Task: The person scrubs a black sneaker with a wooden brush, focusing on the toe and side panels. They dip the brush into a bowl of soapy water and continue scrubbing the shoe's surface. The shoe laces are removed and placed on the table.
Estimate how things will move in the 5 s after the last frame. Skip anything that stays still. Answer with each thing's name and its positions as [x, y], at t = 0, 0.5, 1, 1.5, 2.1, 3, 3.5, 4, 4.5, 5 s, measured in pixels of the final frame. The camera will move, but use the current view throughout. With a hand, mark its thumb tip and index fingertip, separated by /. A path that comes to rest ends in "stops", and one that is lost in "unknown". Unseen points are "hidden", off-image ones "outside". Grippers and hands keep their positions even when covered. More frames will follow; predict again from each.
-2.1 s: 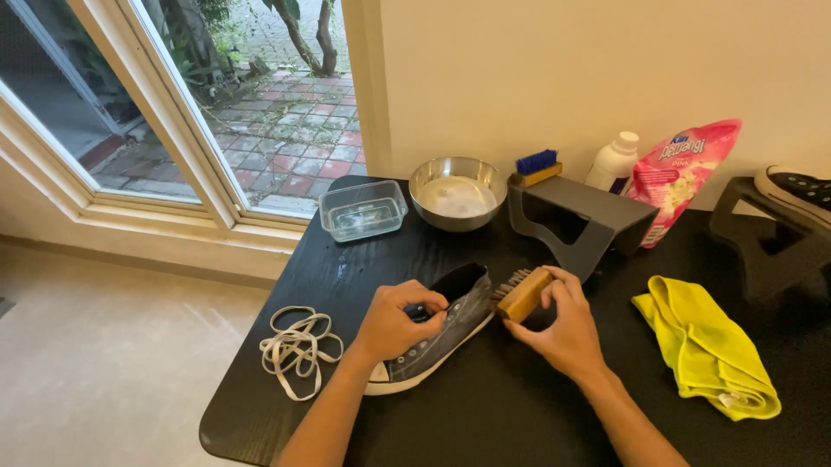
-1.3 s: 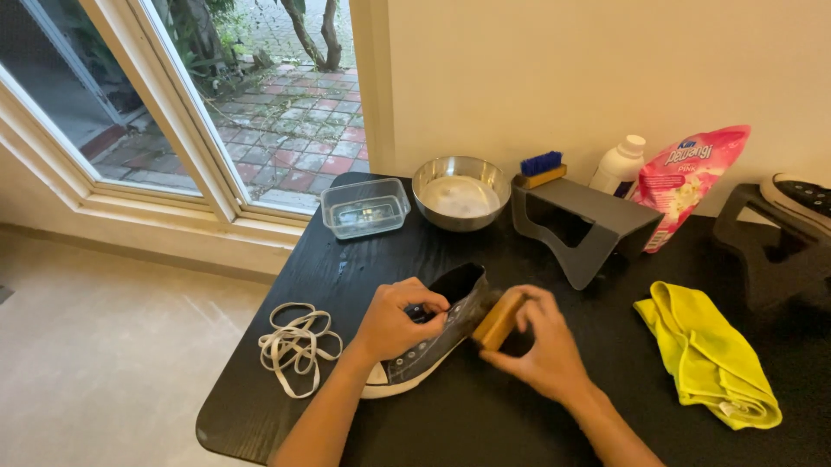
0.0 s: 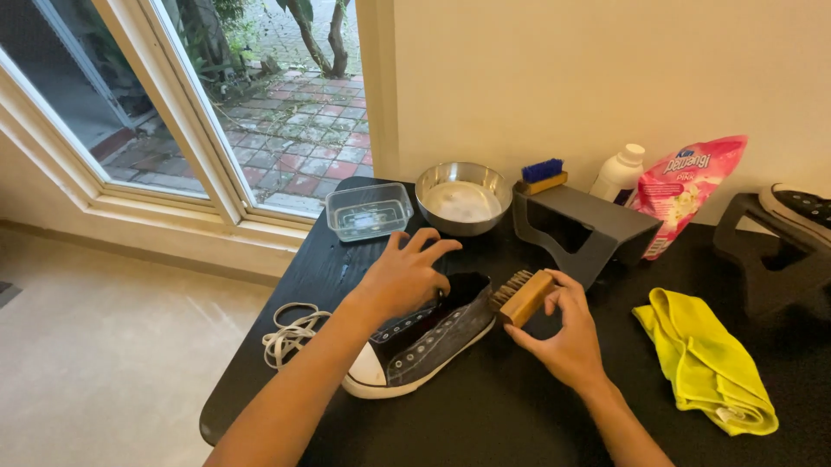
black high-top sneaker: [423, 340] [447, 316] [458, 319] [461, 315] [453, 314] [457, 316] stops
wooden brush with brown bristles: [522, 297] [538, 289] [504, 317] [518, 299] [477, 332] [496, 320] [487, 326] [491, 318] [516, 304] [514, 306]
left hand: [433, 290]/[438, 293] [413, 275]/[408, 274] [452, 303]/[438, 323] [461, 310]/[459, 314] [441, 321]/[440, 318] [444, 322]/[444, 322] [446, 320]/[446, 318] [445, 319]/[445, 316] [448, 321]/[449, 320] [453, 317]/[451, 321]
right hand: [508, 326]/[552, 317] [521, 315]/[570, 315] [496, 350]/[536, 335] [507, 327]/[547, 320] [472, 370]/[513, 344] [487, 352]/[529, 337] [482, 358]/[523, 339] [485, 348]/[528, 338] [502, 332]/[546, 327] [498, 334]/[545, 325]

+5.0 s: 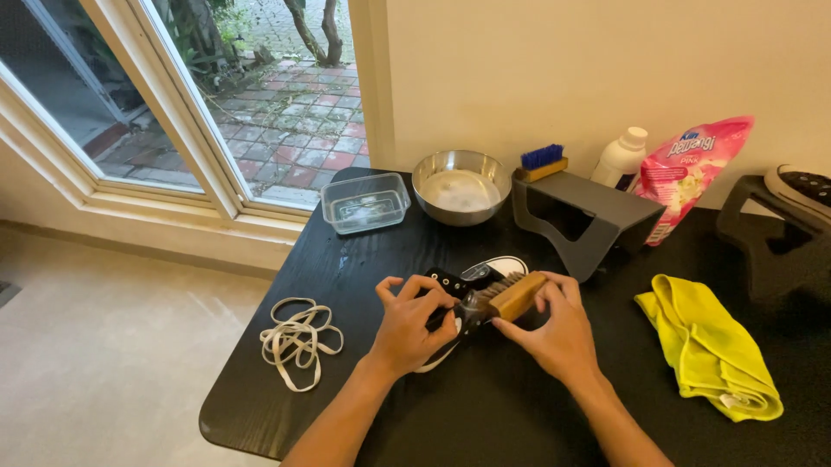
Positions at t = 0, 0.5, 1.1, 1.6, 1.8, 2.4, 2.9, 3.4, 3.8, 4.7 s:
wooden brush with brown bristles: [513, 296] [521, 293] [475, 331] [474, 337] [520, 293] [497, 302] [498, 301] [481, 325] [525, 286] [501, 307]
right hand: [498, 324]/[545, 314] [506, 323]/[550, 314] [470, 375]/[510, 353] [476, 378]/[515, 348] [507, 325]/[546, 317] [484, 342]/[525, 326] [489, 339]/[527, 320] [467, 370]/[508, 347] [508, 324]/[544, 310] [494, 347]/[512, 337]

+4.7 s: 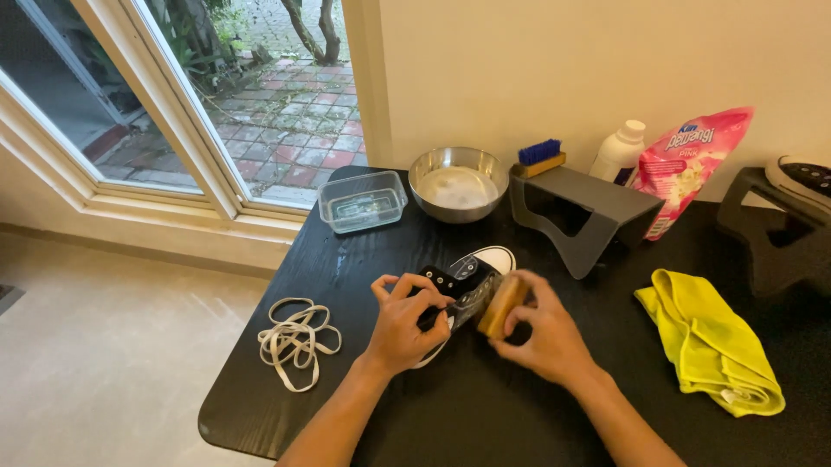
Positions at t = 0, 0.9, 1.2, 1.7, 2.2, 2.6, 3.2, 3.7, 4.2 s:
black high-top sneaker: [458, 300] [456, 299] [457, 299] [457, 301] [454, 301] [444, 288] [421, 287] stops
wooden brush with brown bristles: [500, 305] [523, 272] [511, 278] [501, 292] [531, 258] [440, 178] [366, 189] [367, 198] [365, 164]
left hand: [442, 307]/[440, 312] [447, 311]/[442, 316] [446, 310]/[441, 316] [442, 309]/[439, 314] [438, 308]/[431, 311] [431, 332]/[420, 309] [419, 322]/[407, 312] [422, 320]/[408, 318] [420, 319]/[407, 320]
right hand: [493, 345]/[511, 334] [506, 294]/[542, 285] [496, 304]/[526, 294] [491, 325]/[523, 306] [543, 260]/[544, 232] [443, 184]/[443, 163] [355, 196]/[376, 182] [355, 207]/[377, 200] [352, 154]/[387, 152]

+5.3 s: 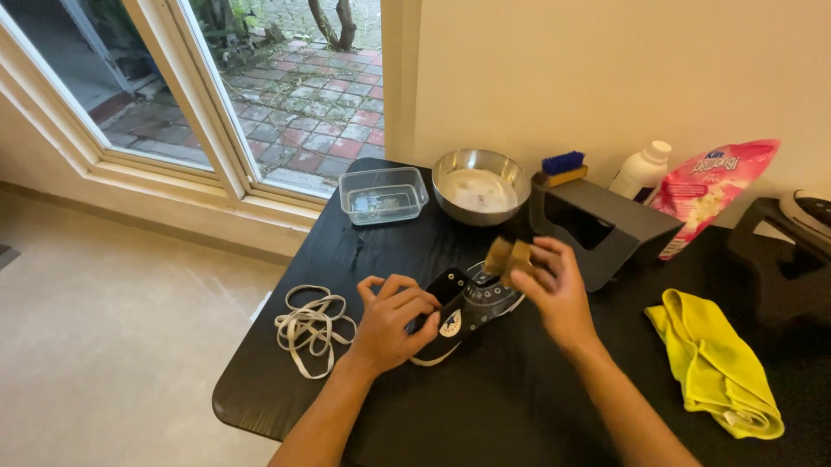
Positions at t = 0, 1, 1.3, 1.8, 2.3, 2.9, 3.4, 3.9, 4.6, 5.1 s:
wooden brush with brown bristles: [510, 261] [485, 315] [470, 332] [481, 309] [474, 333] [519, 306] [510, 310] [499, 321] [520, 307] [500, 311]
left hand: [442, 313]/[429, 320] [420, 331]/[427, 336] [420, 329]/[430, 332] [422, 332]/[433, 335] [422, 331]/[449, 315] [428, 359]/[419, 325] [422, 356]/[438, 335] [431, 351]/[459, 329] [429, 361]/[441, 344] [449, 334]/[451, 339]
right hand: [515, 274]/[539, 243] [476, 350]/[512, 344] [465, 377]/[503, 362] [471, 345]/[510, 343] [471, 375]/[511, 365] [510, 340]/[553, 338] [502, 345]/[545, 343] [493, 356]/[538, 346] [517, 338]/[561, 334] [496, 348]/[539, 342]

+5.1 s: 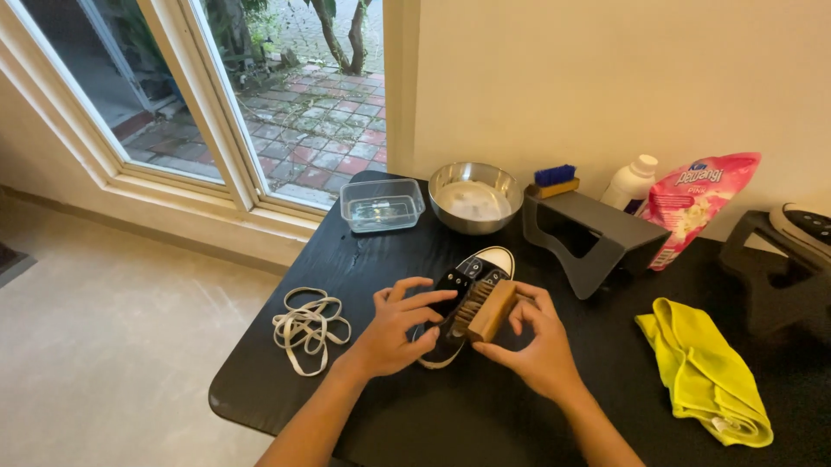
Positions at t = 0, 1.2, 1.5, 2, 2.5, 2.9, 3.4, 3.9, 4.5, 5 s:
wooden brush with brown bristles: [486, 309] [477, 307] [473, 315] [477, 321] [482, 315] [475, 325] [482, 319] [462, 349] [456, 354] [469, 342]
right hand: [481, 345]/[522, 339] [470, 347]/[511, 329] [469, 353]/[505, 341] [470, 363]/[508, 347] [473, 348]/[510, 343] [467, 362]/[496, 350] [471, 352]/[501, 343] [461, 393]/[490, 368] [457, 396]/[482, 368] [470, 379]/[488, 354]

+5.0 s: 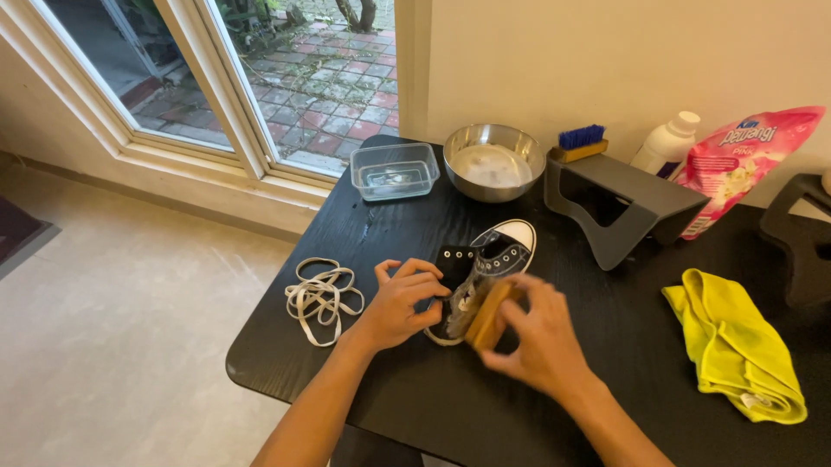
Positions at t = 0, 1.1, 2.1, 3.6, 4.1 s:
black high-top sneaker: [473, 282] [453, 314] [454, 280] [436, 242] [441, 243]
wooden brush with brown bristles: [486, 314] [570, 316] [523, 335] [521, 269] [519, 277]
left hand: [436, 305]/[445, 303] [450, 351]/[453, 363] [474, 308]/[484, 327] [474, 267]/[484, 270] [476, 267]/[487, 269]
right hand: [487, 351]/[505, 326] [556, 359]/[596, 357] [499, 375]/[553, 378] [502, 300]/[551, 297] [503, 309]/[549, 302]

